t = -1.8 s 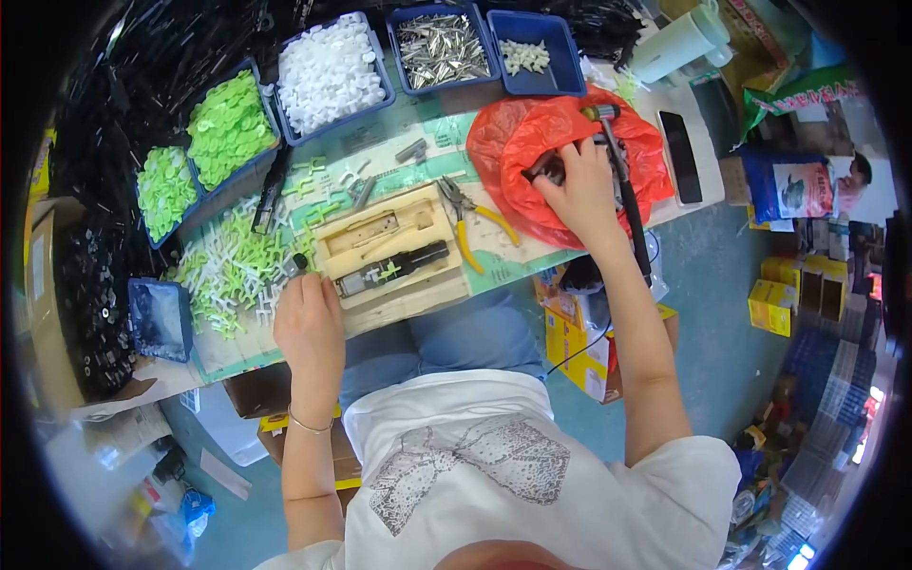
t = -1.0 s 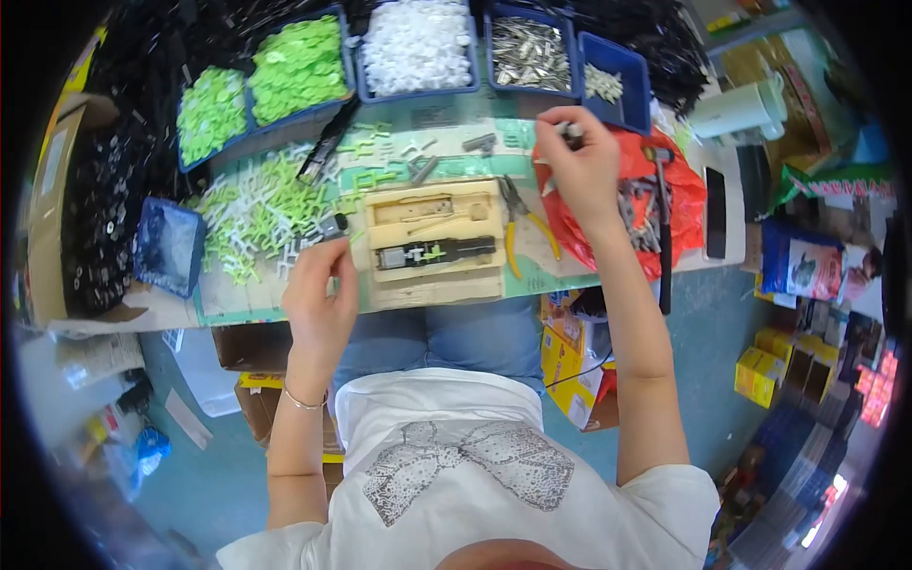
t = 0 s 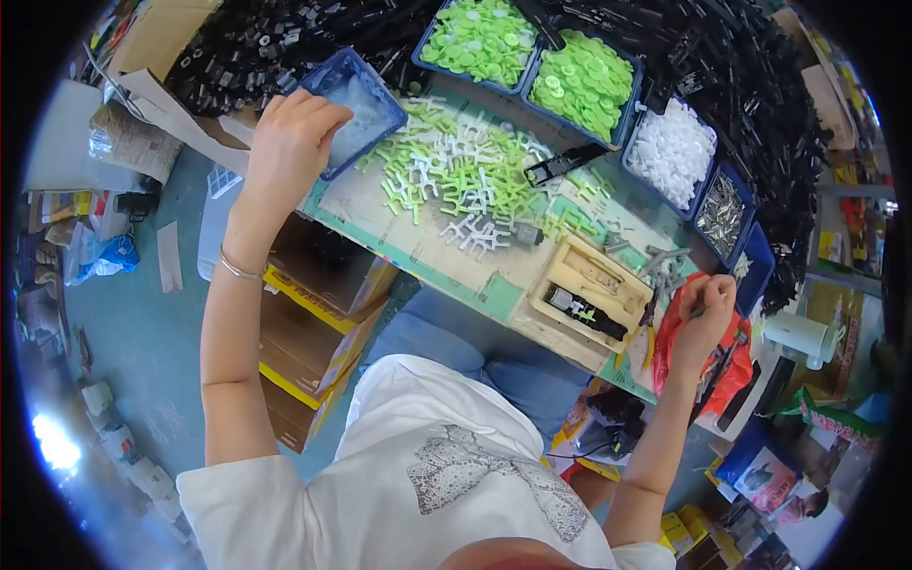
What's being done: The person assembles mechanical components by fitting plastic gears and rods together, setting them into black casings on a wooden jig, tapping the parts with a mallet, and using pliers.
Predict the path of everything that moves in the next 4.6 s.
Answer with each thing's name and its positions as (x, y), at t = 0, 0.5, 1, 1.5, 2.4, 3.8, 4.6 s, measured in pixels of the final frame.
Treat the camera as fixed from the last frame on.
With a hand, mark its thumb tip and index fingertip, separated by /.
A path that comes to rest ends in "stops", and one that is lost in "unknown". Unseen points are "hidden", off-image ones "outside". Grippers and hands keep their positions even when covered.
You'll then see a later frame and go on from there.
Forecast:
gray plastic rod: (698, 304) (694, 294) (640, 294) (627, 300) (623, 304) (611, 318) (629, 335)
green forked plastic piece: hidden (355, 126) (557, 244) (625, 293) (611, 294) hidden (623, 326)
left hand: (333, 124)/(341, 116) (337, 128)/(347, 122) (513, 234)/(518, 213) (589, 278)/(595, 261) (585, 275)/(588, 263) (593, 317)/(624, 309) (578, 321)/(605, 309)
right hand: (711, 279)/(706, 286) (719, 284)/(695, 279) (648, 301)/(650, 279) (639, 308)/(638, 291) (622, 327)/(636, 298) (622, 333)/(626, 318) (628, 359)/(644, 342)

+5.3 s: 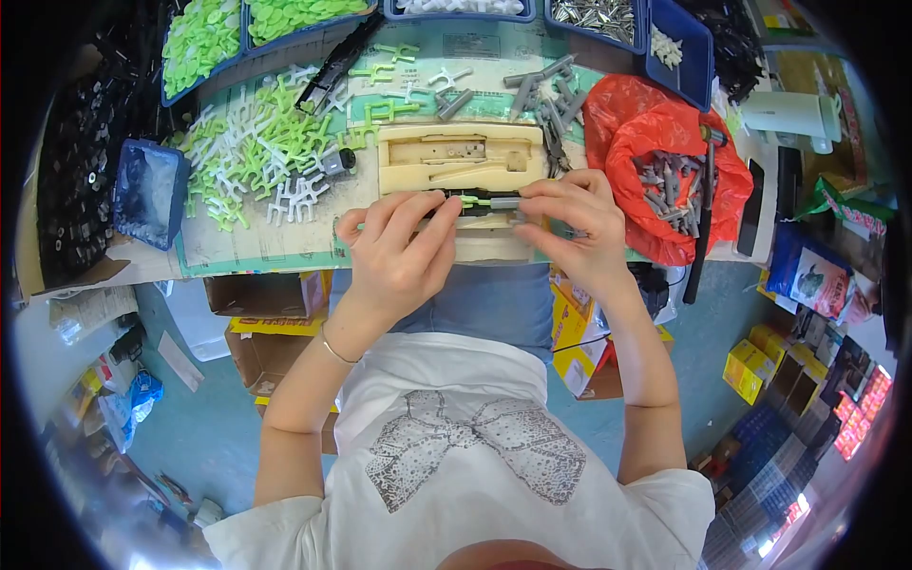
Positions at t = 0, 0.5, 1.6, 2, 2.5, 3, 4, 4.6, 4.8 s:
small mallet with black handle: (707, 207) (707, 207) (707, 207) (707, 207) (707, 201) (700, 192) (624, 237) (573, 219) (576, 233)
black casing cover: (339, 64) (339, 64) (343, 97) (453, 237) (470, 203) stops
gray plastic rod: (504, 202) (503, 202) (469, 207) hidden hidden hidden hidden hidden hidden
green forked plastic piece: (473, 201) (474, 201) (439, 206) hidden hidden hidden hidden hidden hidden
left hand: (441, 226)/(452, 202) (438, 224)/(455, 201) (293, 146)/(288, 140) (415, 256)/(430, 220) (432, 225)/(440, 195) (440, 221)/(451, 193) (440, 229)/(452, 197) (434, 232)/(455, 196) (431, 227)/(449, 195)
right hand: (524, 232)/(528, 204) (526, 222)/(530, 199) (453, 133)/(429, 89) (464, 272)/(467, 209) (709, 159)/(719, 153) (691, 176)/(681, 162) (572, 228)/(570, 178) (554, 217)/(554, 180) (561, 227)/(561, 196)

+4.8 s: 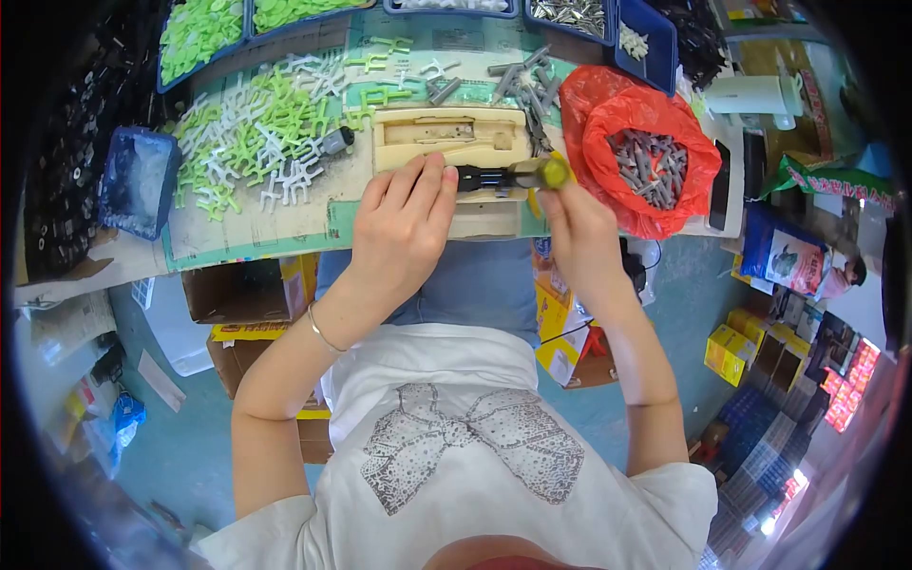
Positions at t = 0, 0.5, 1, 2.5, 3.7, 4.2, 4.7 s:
small mallet with black handle: (563, 199) (496, 162) (449, 201) (677, 175) stops
yellow-handled pliers: (539, 142) (539, 142) (539, 142) (551, 184) (504, 272) (547, 159) (547, 151)
black casing with motor and gears: (463, 181) (463, 181) hidden (446, 168) (444, 271) hidden hidden
black casing cover: (463, 177) (436, 176) hidden (448, 165) (447, 266) hidden hidden
left hand: (427, 201)/(445, 169) (448, 247)/(444, 248) (453, 257)/(451, 253) (471, 165)/(466, 137) (431, 288)/(442, 263) (331, 292)/(330, 267) (345, 144)/(355, 116)
right hand: (549, 194)/(547, 166) (449, 185)/(440, 143) (410, 212)/(389, 161) (544, 211)/(559, 205) (505, 288)/(518, 278) (545, 197)/(562, 178) outside

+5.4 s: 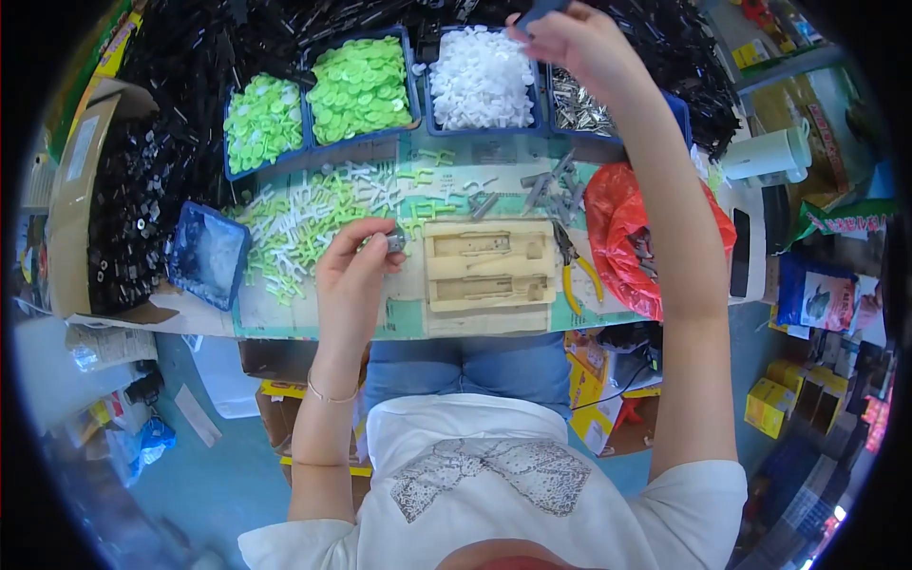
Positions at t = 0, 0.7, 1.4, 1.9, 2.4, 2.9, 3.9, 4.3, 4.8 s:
black casing half: (542, 14) (489, 295) (482, 288) (491, 286) stops
small silver motor: (393, 241) (428, 301) (440, 293) (451, 290) stops
bunch of green and white forked pieces: (442, 180) (442, 180) (442, 180) (442, 180) (434, 185) (425, 192) (401, 205) stops
thin metal axle pin: hidden hidden hidden hidden hidden hidden hidden (573, 122) (505, 234)
left hand: (379, 238)/(386, 214) (438, 300)/(434, 296) (434, 306)/(432, 293) (440, 316)/(449, 294) (465, 194)/(474, 174) (431, 202)/(431, 191) (416, 66)/(409, 62) (414, 89)/(413, 93) (467, 220)/(492, 211)
right hand: (531, 29)/(521, 29) (547, 304)/(525, 271) (523, 307)/(517, 300) (492, 439)/(518, 402) (530, 525)/(580, 501) (537, 529)/(555, 477) (570, 90)/(573, 88) (584, 107)/(584, 101) (508, 241)/(529, 252)

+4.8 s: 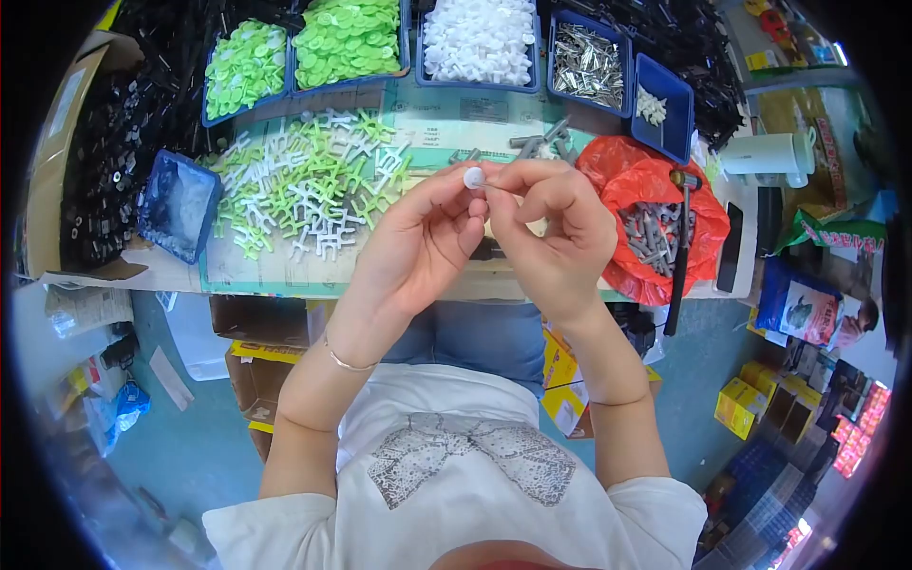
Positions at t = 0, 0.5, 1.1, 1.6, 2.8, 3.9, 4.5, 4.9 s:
white plastic gear: (473, 178) (465, 206) (454, 269) (447, 245) stops
thin metal axle pin: (489, 185) (474, 207) (456, 270) (451, 244) stops
metal axle pin: hidden hidden hidden hidden hidden (460, 174) (444, 156) (444, 151)
left hand: (449, 169)/(477, 162) (444, 214)/(455, 198) (430, 300)/(441, 279) (440, 276)/(445, 253) (212, 140)/(212, 144) (365, 153)/(361, 138) (352, 33)/(342, 30) (352, 31)/(344, 34)
right hand: (492, 193)/(515, 207) (481, 221)/(497, 225) (467, 274)/(467, 262) (486, 228)/(493, 205) (584, 66)/(584, 57) (471, 180)/(480, 182) (461, 164)/(469, 165) (463, 150)/(470, 151)

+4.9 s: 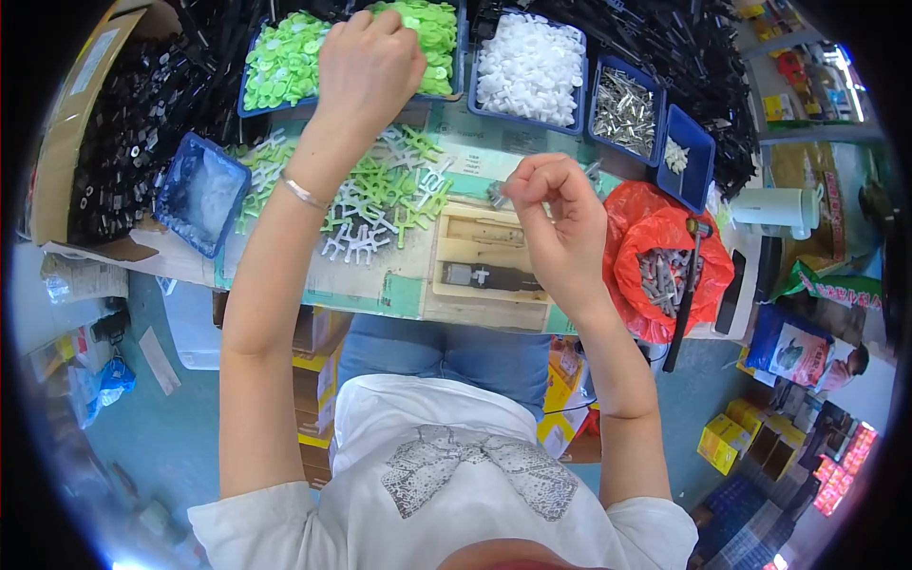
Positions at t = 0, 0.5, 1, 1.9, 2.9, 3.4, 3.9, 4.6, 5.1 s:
green plastic gear: hidden (487, 193) (487, 237) (491, 258) (500, 319) (491, 280) stops
metal axle pin: (503, 190) (506, 201) (503, 241) (506, 270) (503, 324) (496, 282) stops
left hand: (413, 47)/(404, 48) (467, 187)/(473, 188) (478, 249)/(474, 235) (476, 269)/(473, 260) (485, 335)/(490, 329) (483, 318)/(491, 295) (441, 275)/(449, 251) (407, 191)/(407, 181) (438, 194)/(443, 182)
right hand: (516, 189)/(525, 193) (514, 201)/(536, 213) (511, 246)/(537, 251) (511, 281)/(522, 279) (513, 327)/(516, 314) (503, 290)/(504, 281) (545, 275)/(550, 255) (617, 112)/(622, 108) (640, 110)/(640, 101)

